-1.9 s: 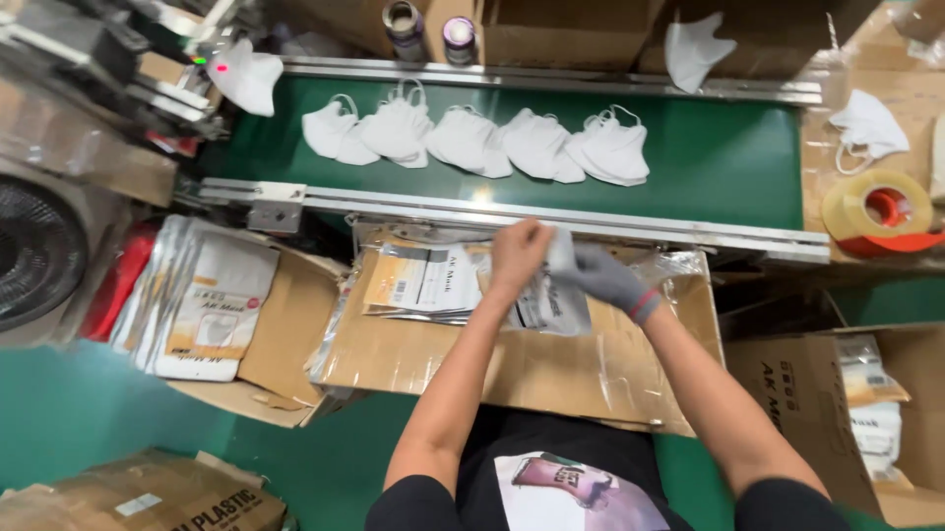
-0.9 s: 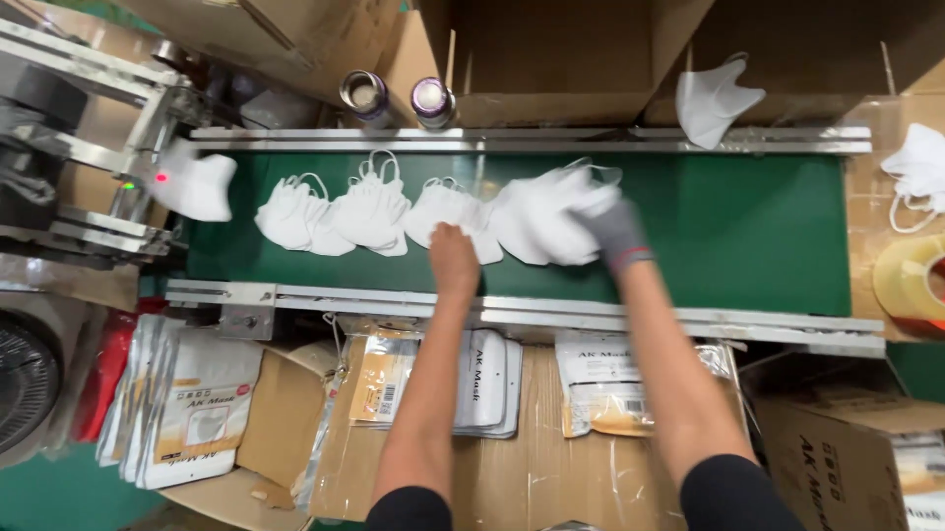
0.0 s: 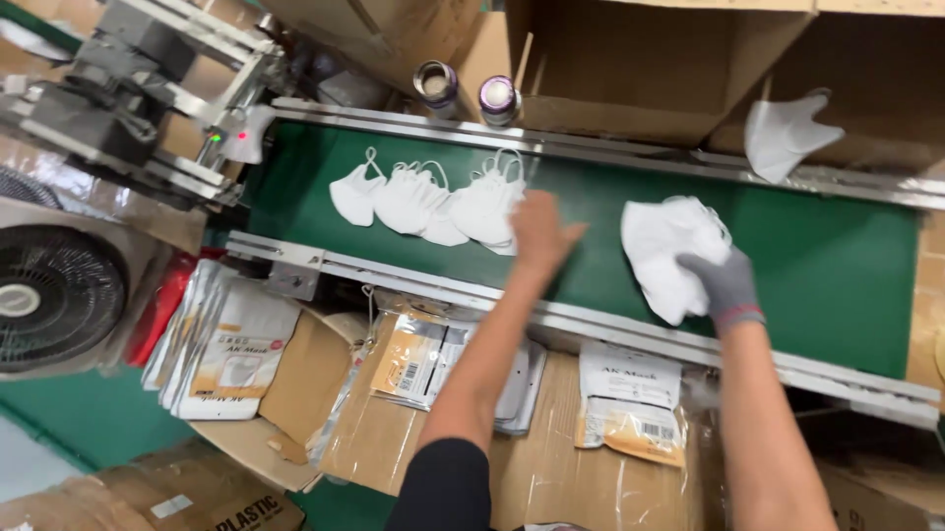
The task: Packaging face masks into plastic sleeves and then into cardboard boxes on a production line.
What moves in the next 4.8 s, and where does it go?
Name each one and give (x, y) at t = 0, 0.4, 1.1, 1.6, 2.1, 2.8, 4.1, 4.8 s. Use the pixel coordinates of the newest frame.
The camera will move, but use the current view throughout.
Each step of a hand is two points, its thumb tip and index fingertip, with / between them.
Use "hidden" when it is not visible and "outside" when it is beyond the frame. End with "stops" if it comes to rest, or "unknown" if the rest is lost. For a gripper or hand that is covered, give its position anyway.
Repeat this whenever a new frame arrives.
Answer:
white and orange AK Mask pouch: (443, 369) (443, 369) (443, 369) (443, 369) (473, 370) (489, 400) (536, 448) (642, 465)
bunch of white face masks: (672, 254) (562, 214) (551, 244) (622, 238) (575, 336) (541, 396) hidden hidden
left hand: (582, 227)/(550, 206) (578, 250)/(572, 235) (543, 275)/(509, 232) (506, 332)/(488, 317) (493, 356)/(493, 353) (518, 377)/(520, 378) (530, 401)/(532, 397) (551, 395)/(551, 381)
right hand: (679, 259)/(692, 237) (596, 236)/(605, 215) (563, 276)/(574, 239) (575, 291)/(596, 258) (582, 339)/(584, 314) (535, 381)/(549, 341) (560, 416)/(571, 405) (664, 482)/(668, 446)

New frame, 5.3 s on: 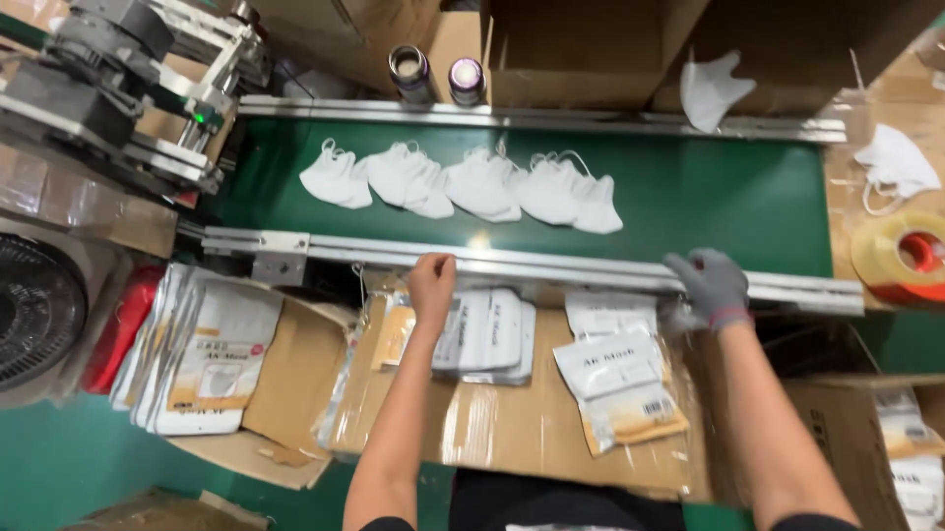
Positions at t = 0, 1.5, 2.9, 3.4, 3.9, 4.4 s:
white and orange AK Mask pouch: (450, 329) (450, 329) (450, 329) (449, 319) (428, 330) (498, 274)
bunch of white face masks: (565, 193) (552, 184) (514, 221) (526, 228) (476, 305) (542, 302)
left hand: (454, 259)/(454, 258) (488, 197)/(481, 177) (519, 237)/(509, 198) (462, 318)/(461, 316) (462, 330)/(458, 312) (542, 307)/(537, 304)
right hand: (666, 261)/(689, 275) (556, 178)/(558, 167) (522, 235)/(527, 190) (535, 220)/(537, 216) (493, 302)/(482, 301) (553, 275)/(559, 282)

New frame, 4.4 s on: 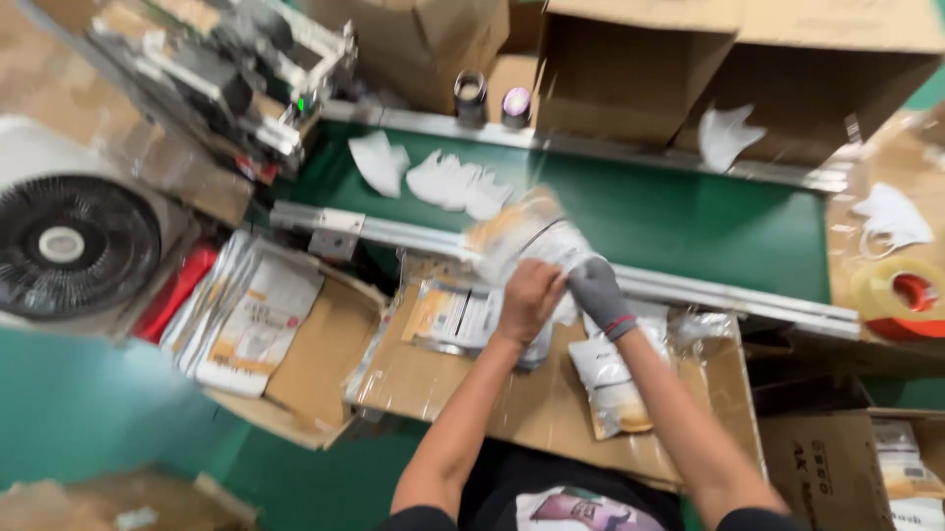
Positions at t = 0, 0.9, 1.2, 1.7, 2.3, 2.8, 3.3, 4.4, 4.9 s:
white and orange AK Mask pouch: (617, 383) (617, 383) (617, 383) (617, 383) (652, 368) (602, 328) stops
white and orange AK Mask pouch: (529, 245) (537, 312) (570, 325) (583, 325) (631, 320) (595, 304) stops
bunch of white face masks: (461, 184) (461, 184) (461, 184) (461, 184) (461, 184) (461, 184) (538, 161) (565, 214) (568, 213)
left hand: (561, 280)/(557, 278) (521, 257)/(521, 257) (568, 272)/(558, 274) (533, 278)/(535, 281) (627, 394)/(638, 367) (511, 251)/(509, 250) (484, 195)/(472, 183) (526, 241)/(505, 212) (472, 192)/(450, 171)
right hand: (571, 272)/(575, 280) (569, 285)/(583, 276) (578, 280)/(587, 280) (605, 344)/(605, 329) (647, 326)/(670, 319) (590, 217)/(604, 238) (541, 189)/(546, 183) (567, 228)/(574, 218) (576, 243)/(586, 231)

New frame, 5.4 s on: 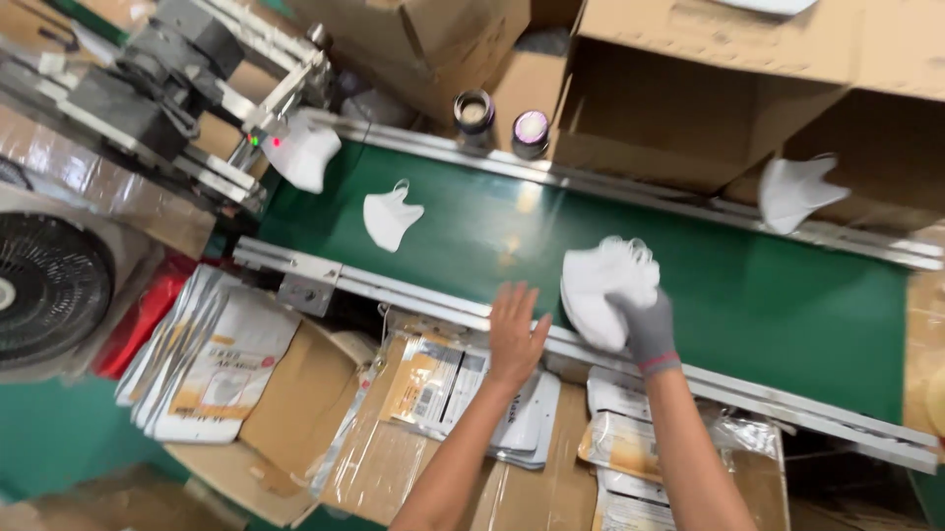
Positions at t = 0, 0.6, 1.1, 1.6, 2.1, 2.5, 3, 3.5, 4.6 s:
bunch of white face masks: (608, 291) (626, 330) (626, 334) (628, 331) (622, 327) (621, 329) (622, 326) (653, 314) (562, 302)
left hand: (548, 318)/(533, 289) (554, 356)/(533, 294) (544, 361)/(534, 297) (525, 344)/(534, 298) (531, 348)/(532, 299) (520, 344)/(530, 297) (522, 342)/(531, 295) (571, 305)/(560, 253) (549, 315)/(510, 271)
right hand: (608, 296)/(619, 283) (626, 318)/(636, 302) (626, 319)/(637, 303) (628, 317)/(640, 303) (626, 326)/(636, 311) (624, 322)/(634, 309) (625, 321)/(636, 306) (659, 321)/(676, 302) (566, 322)/(581, 290)

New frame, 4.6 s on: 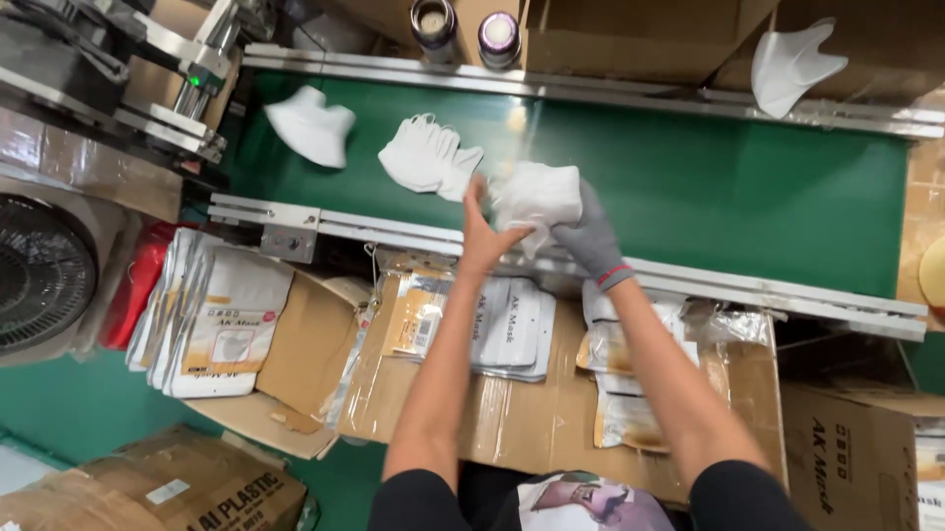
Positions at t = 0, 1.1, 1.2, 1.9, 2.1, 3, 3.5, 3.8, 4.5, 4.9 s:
white and orange AK Mask pouch: (465, 322) (465, 322) (465, 322) (455, 268) (448, 284) (448, 287) (524, 259) (563, 233) (549, 349) (556, 364)
bunch of white face masks: (534, 199) (527, 248) (539, 256) (757, 67) (606, 214) (511, 256) (568, 266) hidden hidden hidden
left hand: (524, 218)/(479, 176) (494, 234)/(507, 219) (522, 237)/(530, 225) (464, 263)/(460, 266) (475, 272)/(469, 261) (485, 281)/(487, 276) (559, 316)/(550, 309) (551, 280)/(565, 284) (544, 280)/(541, 275) (553, 271)/(546, 269)
right hand: (542, 223)/(556, 188) (658, 177)/(659, 178) (583, 252)/(577, 228) (603, 193)/(627, 157) (613, 216)/(614, 199) (533, 255)/(521, 252) (567, 253)/(578, 254) (568, 252)/(575, 227) (567, 312)/(583, 289) (569, 318)/(571, 311)

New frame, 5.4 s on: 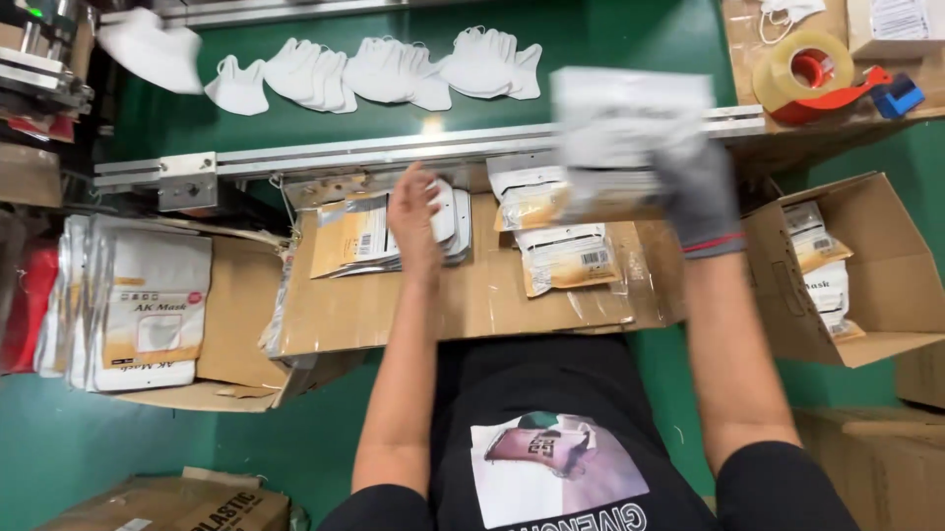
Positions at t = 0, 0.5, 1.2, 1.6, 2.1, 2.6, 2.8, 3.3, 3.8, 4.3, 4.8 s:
white and orange AK Mask pouch: (628, 140) (538, 179) stops
white and orange AK Mask pouch: (376, 233) (376, 233) (376, 233) (376, 233) (376, 233) (376, 233) (376, 233) (376, 233) (386, 200) (390, 184) (369, 177)
bunch of white face masks: (489, 65) (489, 65) outside (474, 12) outside (388, 22) (379, 42) (401, 80) (443, 66) (450, 91) (428, 149)
left hand: (419, 179)/(422, 165) (376, 137)/(375, 135) (391, 58)/(384, 61) (366, 45)/(331, 8) (333, 46)/(283, 25) (386, 58)/(366, 34) (394, 89)/(375, 65) (422, 114)/(399, 76) (412, 203)/(404, 203) (404, 184)/(402, 182) (406, 168)/(405, 169)
right hand: (641, 148)/(643, 109) (588, 116)/(617, 115) (534, 21)/(540, 12) (499, 36)/(505, 31) (482, 11)/outside (414, 41)/outside (419, 65)/(405, 36) (422, 106)/(409, 68) (463, 103)/(467, 84) (472, 112)/(471, 103) (438, 155)/(445, 140)

